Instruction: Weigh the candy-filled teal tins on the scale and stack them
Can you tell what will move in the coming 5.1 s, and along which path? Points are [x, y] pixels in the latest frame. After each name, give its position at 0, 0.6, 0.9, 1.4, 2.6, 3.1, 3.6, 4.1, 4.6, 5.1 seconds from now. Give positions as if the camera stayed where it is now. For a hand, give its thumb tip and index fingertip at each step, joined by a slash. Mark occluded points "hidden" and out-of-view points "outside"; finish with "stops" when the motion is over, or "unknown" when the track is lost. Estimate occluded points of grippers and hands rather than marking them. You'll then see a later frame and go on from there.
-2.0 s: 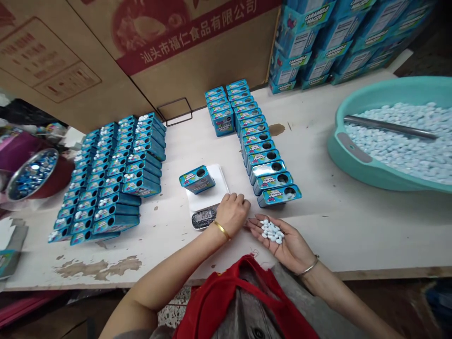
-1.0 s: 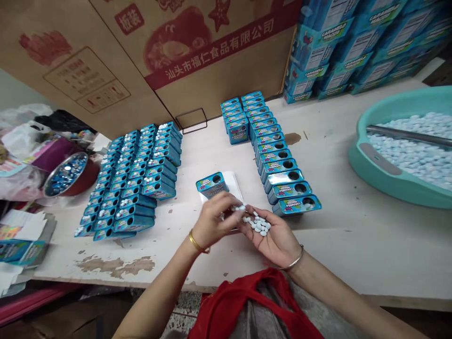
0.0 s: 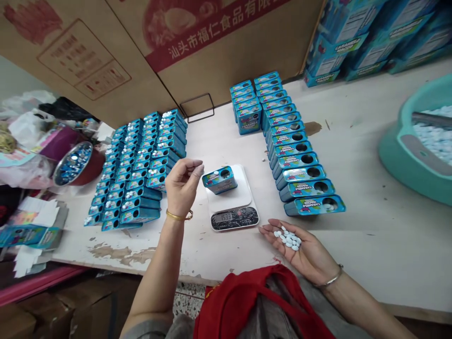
teal candy tin: [220, 180] [220, 180] [220, 180] [220, 180] [225, 175] [248, 118] [249, 122] stops
teal candy tin: [158, 184] [158, 184] [158, 184] [158, 184] [158, 184] [158, 184] [157, 184] [195, 177] [222, 180] [222, 180]
handful of white candies: [288, 239] [287, 241] [288, 240] [286, 242] [281, 240] [283, 237] [281, 247] [281, 245] [283, 242] [286, 242]
left hand: [205, 168]/[203, 165] [223, 170]/[224, 169] [215, 169]/[218, 168] [224, 202]/[225, 201] [225, 184]/[226, 169] [254, 123]/[255, 113] [173, 179]/[163, 176] [193, 180]/[191, 180] [253, 157]/[253, 149] unknown
right hand: [280, 225]/[272, 221] [278, 228]/[273, 223] [279, 227]/[273, 223] [276, 228]/[268, 225] [271, 224]/[264, 228] [271, 217]/[263, 227] [270, 232]/[265, 234] [271, 229]/[264, 235] [272, 224]/[264, 232] [275, 225]/[268, 232]

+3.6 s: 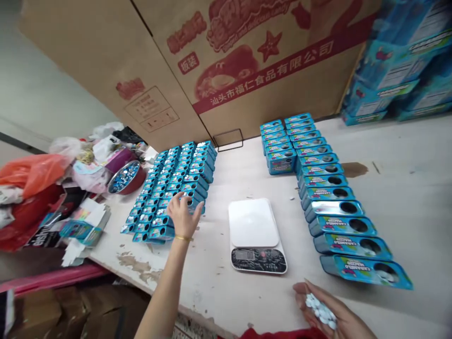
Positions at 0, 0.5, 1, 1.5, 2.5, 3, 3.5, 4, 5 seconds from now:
teal candy tin: [189, 204] [224, 204] [251, 211] [251, 211] [254, 210] [287, 164] [286, 169] stops
teal candy tin: [192, 191] [192, 191] [192, 191] [192, 191] [192, 191] [192, 191] [191, 198] [234, 209] [254, 215]
handful of white candies: [321, 311] [321, 309] [323, 306] [327, 306] [314, 307] [324, 296] [317, 310] [321, 318] [322, 316]
left hand: [204, 203]/[196, 198] [224, 209]/[222, 208] [287, 195]/[287, 186] unknown
right hand: [305, 286]/[299, 287] [307, 283]/[298, 287] [309, 277]/[298, 284] [312, 279]/[303, 285] [300, 282]/[293, 279] [310, 271]/[303, 270] [300, 292]/[296, 283] [306, 294]/[299, 289] [303, 287]/[300, 281]

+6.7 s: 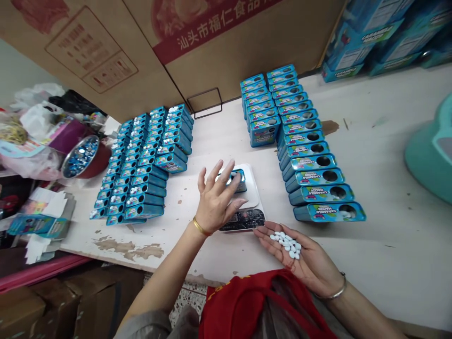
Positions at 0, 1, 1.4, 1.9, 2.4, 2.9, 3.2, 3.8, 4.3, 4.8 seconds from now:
teal candy tin: [235, 181] [235, 181] [233, 182] [265, 136] [263, 139] stops
teal candy tin: [171, 162] [171, 162] [171, 162] [171, 162] [170, 156] [206, 173] [233, 180] [227, 181] stops
handful of white candies: [287, 244] [290, 254] [290, 249] [291, 241] [293, 247] [293, 253] [294, 256] [292, 257] [287, 255] [266, 221]
left hand: [245, 201]/[242, 179] [278, 249]/[276, 245] [236, 179]/[235, 174] [265, 144]/[266, 127] [192, 154]/[181, 147] [207, 178]/[202, 177] [237, 184]/[233, 179] [281, 252]/[280, 249] [278, 252]/[277, 246] [228, 194]/[207, 166]
right hand: [279, 228]/[266, 223] [279, 237]/[274, 231] [281, 232]/[269, 227] [282, 222]/[269, 221] [281, 234]/[271, 227] [283, 235]/[270, 231] [283, 236]/[270, 233] [278, 235]/[268, 226] [273, 236]/[269, 232] [261, 204]/[251, 201]

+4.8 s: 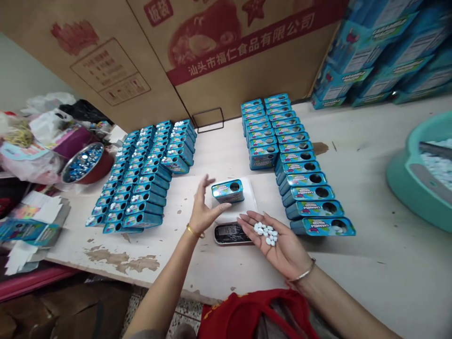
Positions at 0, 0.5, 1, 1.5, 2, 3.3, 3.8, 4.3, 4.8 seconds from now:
teal candy tin: [228, 191] [227, 198] [223, 203] [227, 191] [228, 193] [251, 169] [264, 168] stops
handful of white candies: [266, 233] [258, 219] [255, 221] [269, 226] [274, 258] [277, 253] [284, 252] [281, 252] [289, 259]
left hand: [230, 204]/[212, 177] [226, 211]/[235, 206] [221, 215]/[232, 209] [227, 200]/[222, 191] [258, 256]/[265, 243] [250, 177]/[248, 161] [251, 163]/[242, 144] [175, 169]/[176, 164] [176, 165]/[178, 167]
right hand: [262, 216]/[252, 212] [254, 203]/[250, 198] [249, 204]/[245, 197] [265, 212]/[259, 207] [266, 239]/[259, 230] [270, 236]/[259, 233] [275, 237]/[263, 232] [273, 239]/[264, 232] [282, 243]/[273, 236]

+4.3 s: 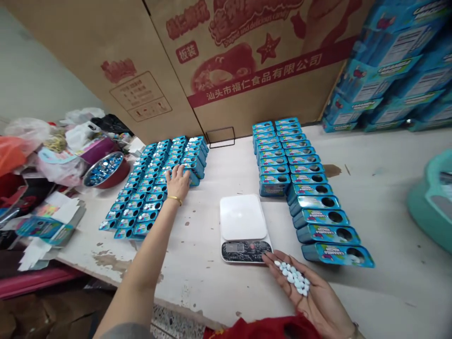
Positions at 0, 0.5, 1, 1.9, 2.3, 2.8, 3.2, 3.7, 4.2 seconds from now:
teal candy tin: [188, 176] [194, 183] [252, 208] [216, 225] stops
handful of white candies: [294, 277] [304, 286] [309, 285] [279, 291] [282, 286] [272, 299] [267, 290] [269, 276] [290, 281]
left hand: [189, 180]/[191, 176] [191, 178]/[192, 179] [253, 204]/[252, 205] [213, 199]/[217, 208] [204, 241]/[205, 232] [262, 297]/[266, 290] [254, 288]/[256, 282] [219, 221]/[219, 221] [186, 221]/[185, 221]
right hand: [286, 261]/[275, 253] [296, 267]/[286, 258] [302, 266]/[292, 258] [270, 275]/[261, 267] [275, 269]/[264, 260] [263, 273]/[254, 266] [262, 267]/[252, 260] [263, 258]/[252, 251] [284, 264]/[272, 252]

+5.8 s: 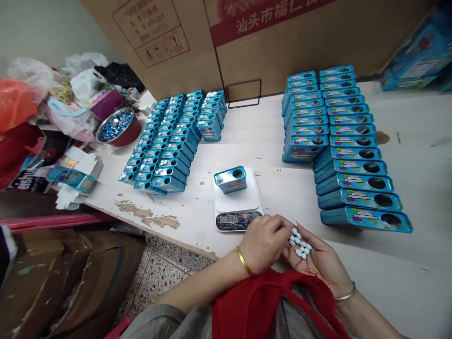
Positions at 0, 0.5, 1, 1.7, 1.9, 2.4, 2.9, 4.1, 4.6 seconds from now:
teal candy tin: [231, 180] [231, 180] [231, 178] [232, 181] [232, 181] [240, 177] [305, 150] [302, 160] [302, 160]
handful of white candies: [300, 245] [297, 252] [297, 245] [299, 241] [300, 241] [293, 237] [310, 237] [305, 256] [302, 271]
left hand: [292, 239]/[289, 237] [289, 244]/[289, 241] [237, 180]/[232, 162] [209, 174]/[209, 166] [211, 175]/[210, 168] [244, 184]/[243, 167] [295, 151]/[295, 129] [276, 224]/[272, 205] [291, 264]/[290, 255]
right hand: [292, 228]/[285, 217] [287, 235]/[286, 228] [290, 230]/[278, 220] [293, 229]/[282, 218] [293, 229]/[282, 219] [288, 221]/[277, 216] [301, 219]/[290, 213] [296, 237]/[285, 227] [287, 246]/[279, 247]

